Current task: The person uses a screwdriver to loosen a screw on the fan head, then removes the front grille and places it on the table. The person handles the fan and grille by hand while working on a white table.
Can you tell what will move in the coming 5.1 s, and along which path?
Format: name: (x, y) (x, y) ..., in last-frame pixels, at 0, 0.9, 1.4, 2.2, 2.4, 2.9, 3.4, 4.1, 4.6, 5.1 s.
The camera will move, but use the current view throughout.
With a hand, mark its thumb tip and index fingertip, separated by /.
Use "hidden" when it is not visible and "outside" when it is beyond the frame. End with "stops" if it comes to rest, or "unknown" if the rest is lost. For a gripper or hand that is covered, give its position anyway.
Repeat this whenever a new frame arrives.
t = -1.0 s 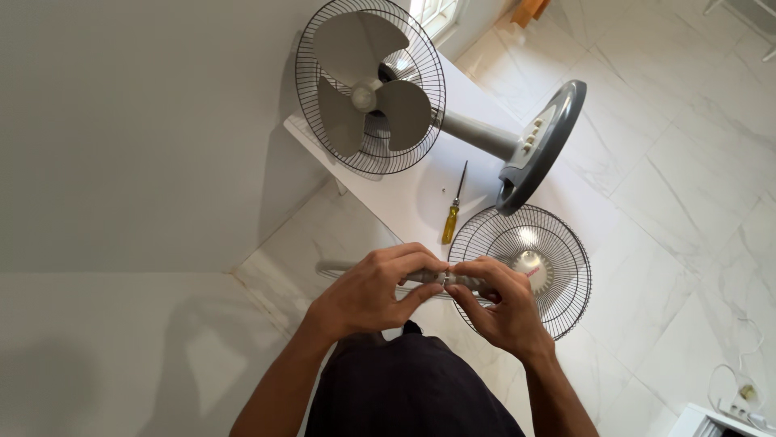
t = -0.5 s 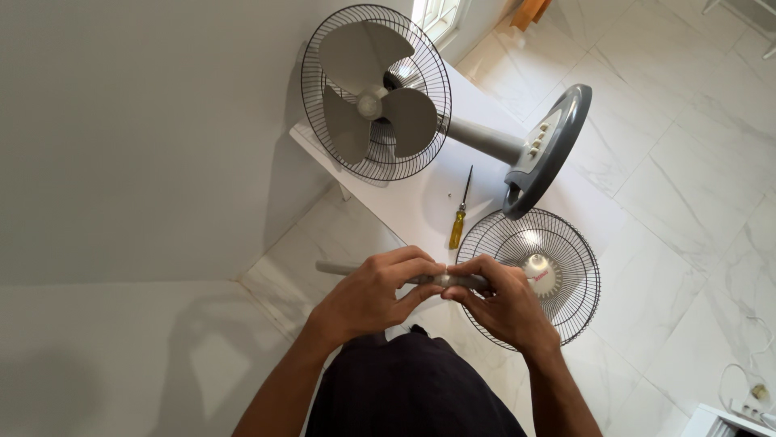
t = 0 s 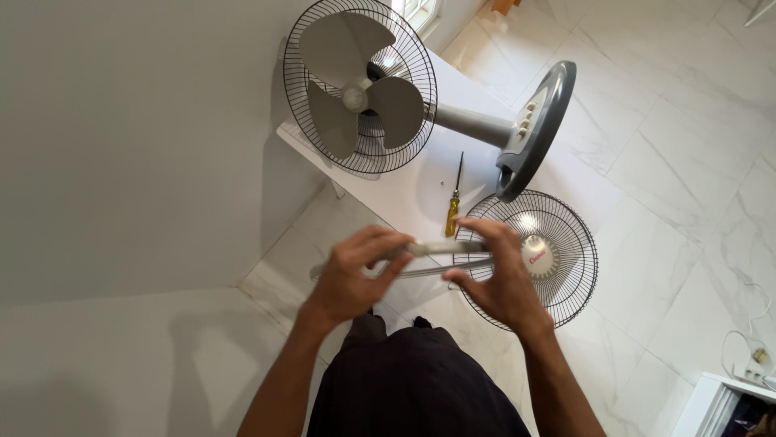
gray plastic rim ring: (415, 259) (482, 275) (496, 284) (529, 283) (534, 279) (535, 280) (526, 277) (535, 279) (547, 271) (542, 269)
round wire front fan grille with red logo: (529, 260) (529, 260) (529, 260) (529, 260) (529, 260) (529, 260) (529, 260) (529, 260) (546, 275) (544, 271)
left hand: (410, 258)/(411, 241) (370, 268)/(375, 261) (395, 272)/(393, 266) (452, 292)/(441, 287) (460, 292)/(448, 287) (464, 293)/(450, 278) (464, 299)/(443, 280) (473, 283)/(464, 270) (493, 253)/(486, 238) (495, 238)/(496, 226)
right hand: (443, 282)/(463, 225) (568, 264)/(579, 246) (592, 274)/(594, 259) (605, 261)/(599, 256) (606, 254)/(598, 249) (603, 257)/(595, 239) (596, 261)/(586, 245) (596, 255)/(590, 246) (591, 238)/(588, 220) (588, 224)/(579, 217)

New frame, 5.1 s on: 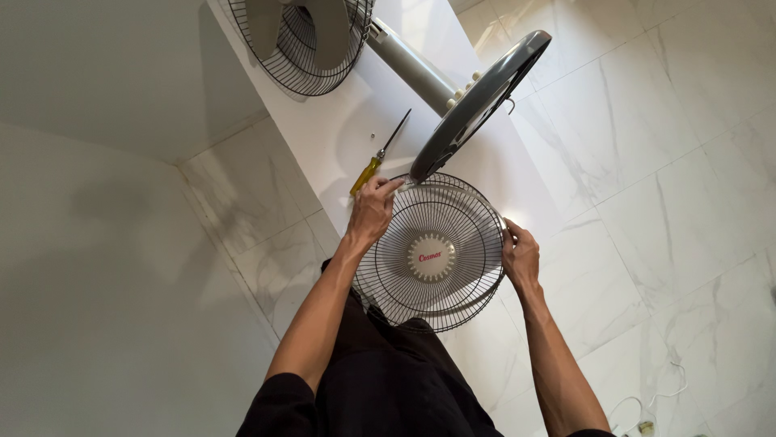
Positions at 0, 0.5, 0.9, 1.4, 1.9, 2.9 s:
gray plastic rim ring: (428, 249) (432, 256) (430, 253) (421, 250) (412, 262) (422, 256)
round wire front fan grille with red logo: (428, 252) (432, 260) (432, 260) (424, 265) (416, 271) (424, 260)
left hand: (392, 194)/(401, 184) (387, 190)/(402, 181) (385, 193)/(387, 176) (378, 188)/(383, 177) (372, 186)/(375, 175) (407, 247)/(392, 211)
right hand: (505, 230)/(506, 220) (503, 219)/(500, 210) (506, 218)/(506, 215) (498, 217)/(495, 213) (485, 218)/(484, 219) (448, 220)/(479, 194)

